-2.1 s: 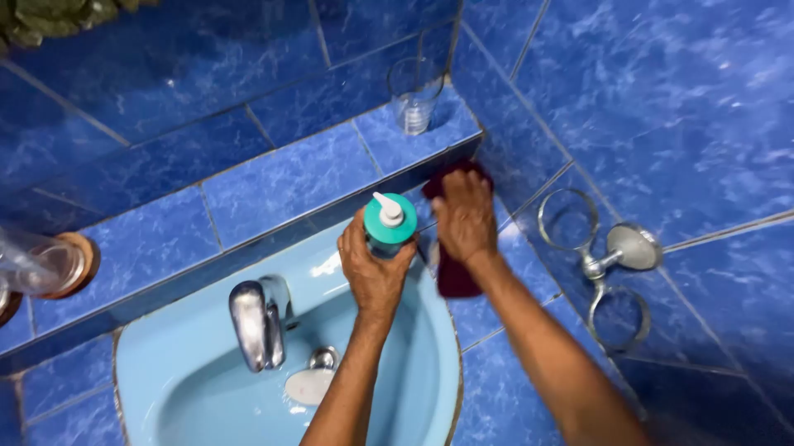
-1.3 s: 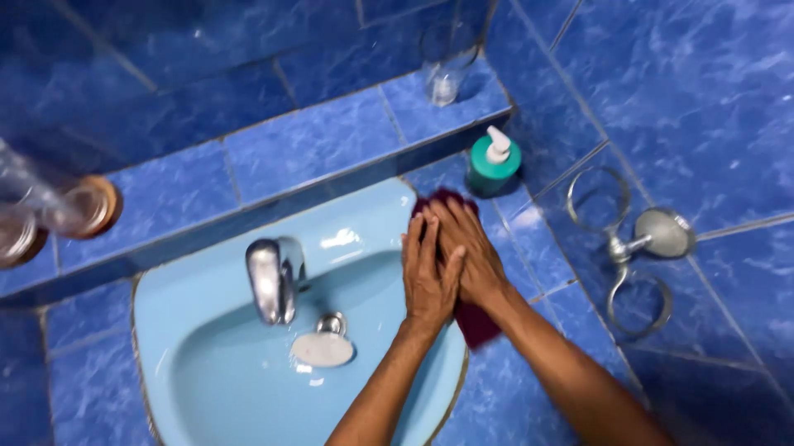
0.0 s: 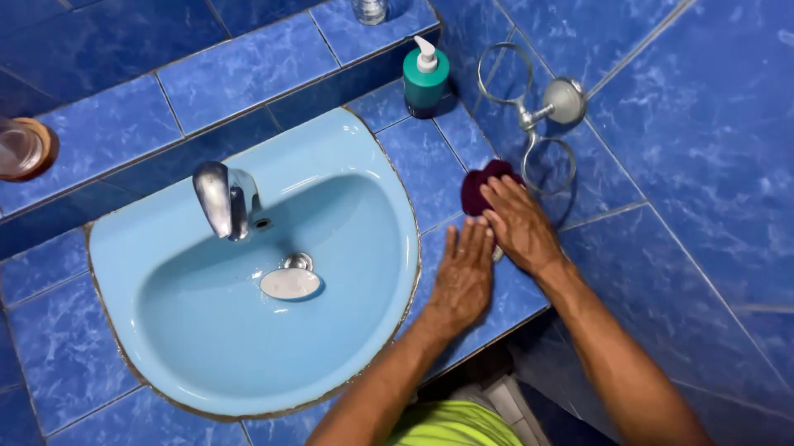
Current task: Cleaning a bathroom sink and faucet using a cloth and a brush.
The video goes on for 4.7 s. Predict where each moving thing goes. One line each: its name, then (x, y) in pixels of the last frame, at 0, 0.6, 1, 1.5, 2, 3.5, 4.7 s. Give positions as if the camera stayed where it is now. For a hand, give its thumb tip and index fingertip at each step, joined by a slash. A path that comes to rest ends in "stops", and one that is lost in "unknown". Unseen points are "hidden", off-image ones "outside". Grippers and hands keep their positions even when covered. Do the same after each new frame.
maroon cloth: (489, 193) (464, 258) (502, 263) (408, 299) (179, 378) (118, 387) (57, 236)
left hand: (485, 265)/(487, 230) (447, 327)/(442, 290) (501, 359)/(473, 299) (395, 379)/(374, 341) outside/(149, 443) outside (109, 342)/(27, 330)
right hand: (491, 212)/(487, 186) (453, 282)/(456, 249) (489, 277)/(503, 246) (391, 328)/(401, 290) (176, 427)/(147, 397) (146, 412)/(113, 402) (53, 263)/(32, 245)

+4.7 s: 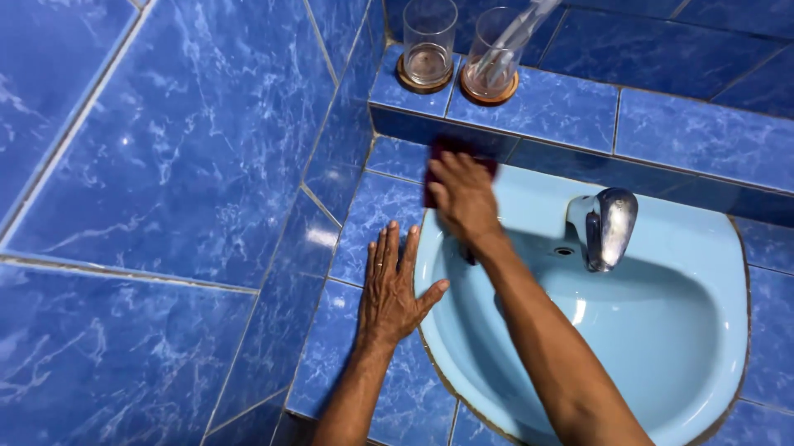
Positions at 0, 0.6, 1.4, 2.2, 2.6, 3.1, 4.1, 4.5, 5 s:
maroon cloth: (457, 171) (400, 154) (355, 216) (312, 166) (341, 200) (305, 118) (356, 269) (508, 340) (460, 341)
left hand: (448, 283)/(410, 226) (444, 275)/(396, 223) (411, 266)/(359, 227) (377, 304)/(333, 267) (359, 286)/(350, 262) (362, 294)/(324, 272) (357, 384)/(339, 335) outside/(522, 399) (476, 423)/(471, 378)
right hand: (436, 186)/(436, 163) (376, 174)/(373, 152) (360, 256)/(354, 214) (313, 208)/(300, 175) (340, 222)/(342, 189) (305, 151)/(301, 104) (343, 329)/(338, 289) (482, 387)/(486, 356) (433, 393)/(440, 351)

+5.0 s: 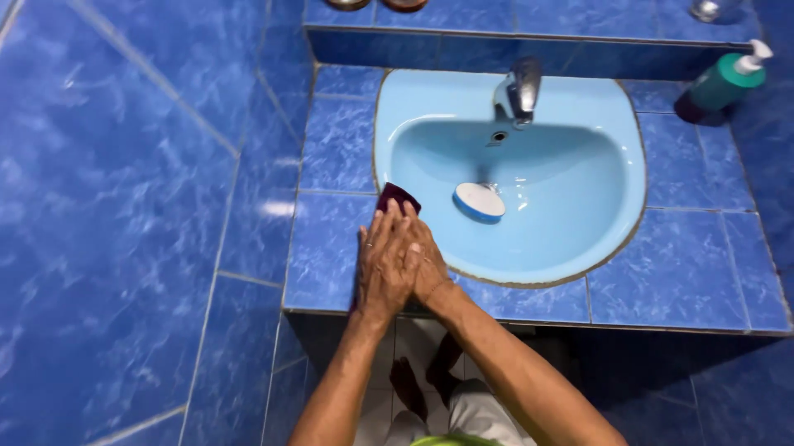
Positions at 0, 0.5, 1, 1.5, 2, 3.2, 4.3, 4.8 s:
maroon cloth: (397, 202) (523, 235) (615, 217) (509, 278) (471, 281) (521, 186) (494, 188) (493, 187)
chrome faucet lever: (526, 85) (526, 85) (526, 85) (526, 85) (526, 85) (526, 85) (520, 64) (520, 64)
left hand: (416, 245)/(406, 217) (541, 266)/(532, 243) (633, 304)/(626, 248) (499, 237)/(481, 220) (506, 221)/(477, 207) (472, 198)/(469, 171) (520, 100)/(520, 95) (514, 91)/(517, 88)
right hand: (383, 252)/(382, 215) (501, 262)/(509, 240) (604, 251)/(614, 220) (501, 258)/(509, 272) (461, 254)/(457, 253) (522, 156)/(519, 149) (496, 138)/(494, 146) (492, 138)/(494, 149)

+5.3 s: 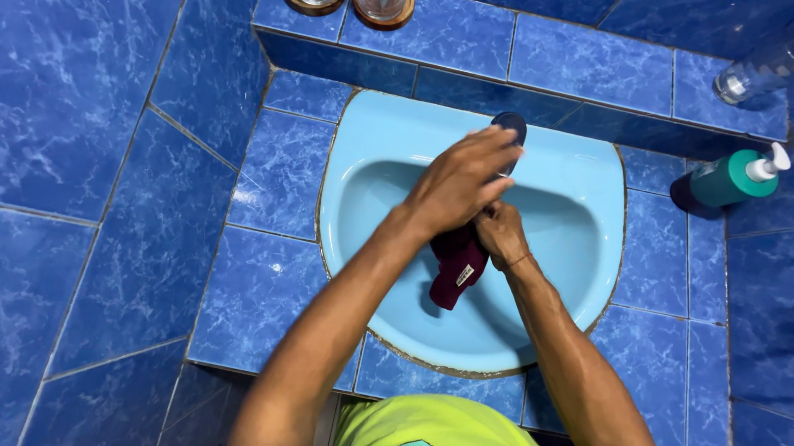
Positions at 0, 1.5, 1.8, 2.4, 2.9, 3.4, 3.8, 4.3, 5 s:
maroon cloth: (458, 263) (473, 264) (398, 222) (466, 256) (459, 276) (506, 243) (497, 269) (536, 243) (444, 302)
blue and white oval scrub brush: (440, 252) (440, 252) (440, 252) (517, 252) (502, 257) (438, 218) (431, 225) stops
chrome faucet lever: (507, 131) (505, 156) stops
left hand: (502, 185)/(510, 165) (452, 191)/(456, 151) (376, 199)/(367, 185) (434, 261)/(423, 238) (423, 260)/(422, 230) (422, 271)/(431, 240) (423, 275)/(438, 233) (417, 275)/(431, 248) (460, 257)/(444, 263)
right hand: (472, 207)/(467, 216) (426, 268)/(417, 252) (376, 253)/(366, 222) (450, 235)/(462, 219) (460, 319)/(438, 304) (491, 271)/(470, 238) (476, 307)/(474, 282) (514, 265)/(512, 265) (467, 300)/(445, 286)

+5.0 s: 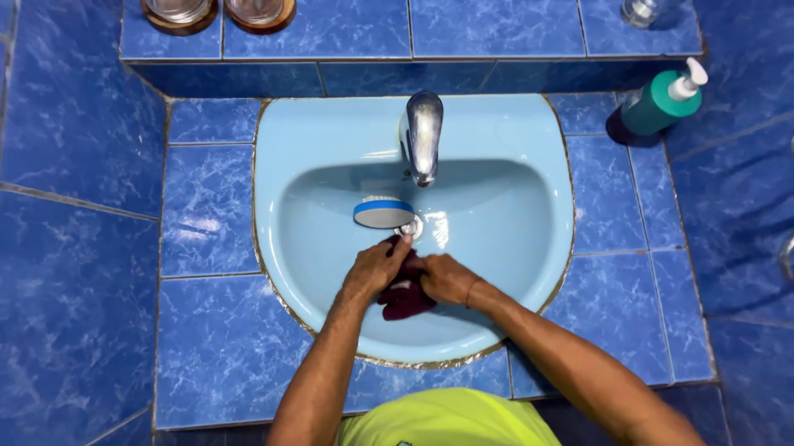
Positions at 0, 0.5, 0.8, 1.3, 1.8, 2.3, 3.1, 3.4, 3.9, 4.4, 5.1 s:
maroon cloth: (404, 285) (405, 257) (397, 258) (376, 233) (389, 240) (382, 285) hidden hidden (401, 277) hidden hidden
left hand: (407, 237)/(398, 246) (401, 219)/(411, 222) (392, 227)/(411, 231) (384, 262)/(392, 232) (402, 278)/(402, 225) (408, 284)/(404, 266) (387, 229)/(397, 175) (398, 235)/(404, 199) (425, 280)/(421, 267) (415, 271)/(412, 261) (398, 262)/(400, 247)
right hand: (426, 278)/(403, 268) (426, 309)/(394, 300) (427, 244)/(408, 245) (410, 245)/(385, 200) (394, 251)/(398, 220) (400, 255)/(375, 232) (415, 241)/(412, 236) (422, 253)/(422, 248) (421, 262)/(389, 243) (425, 262)/(423, 250) (418, 270)/(419, 264)

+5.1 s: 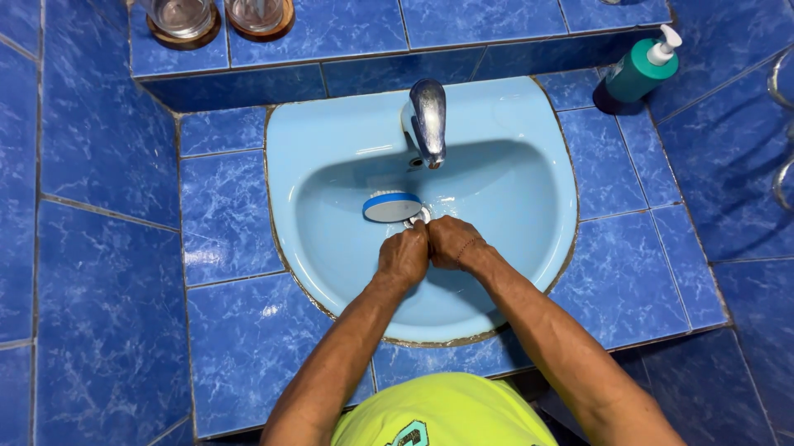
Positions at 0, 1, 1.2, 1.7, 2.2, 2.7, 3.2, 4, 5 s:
maroon cloth: hidden (464, 202) (460, 199) (470, 213) (465, 235) (460, 156) (438, 175) (430, 140) (431, 118)
left hand: (416, 250)/(416, 235) (423, 214)/(417, 223) (423, 214)/(419, 210) (468, 222)/(453, 173) (455, 205)/(439, 194) (414, 169)/(402, 131) (429, 152)/(419, 129) (417, 146)/(404, 116) (416, 143)/(400, 121)
right hand: (437, 254)/(437, 248) (509, 180)/(508, 181) (505, 196)/(519, 175) (479, 207)/(482, 198) (483, 212)/(459, 206) (461, 193)/(451, 172) (445, 184)/(434, 167) (428, 142)/(427, 140) (435, 89)/(420, 102)

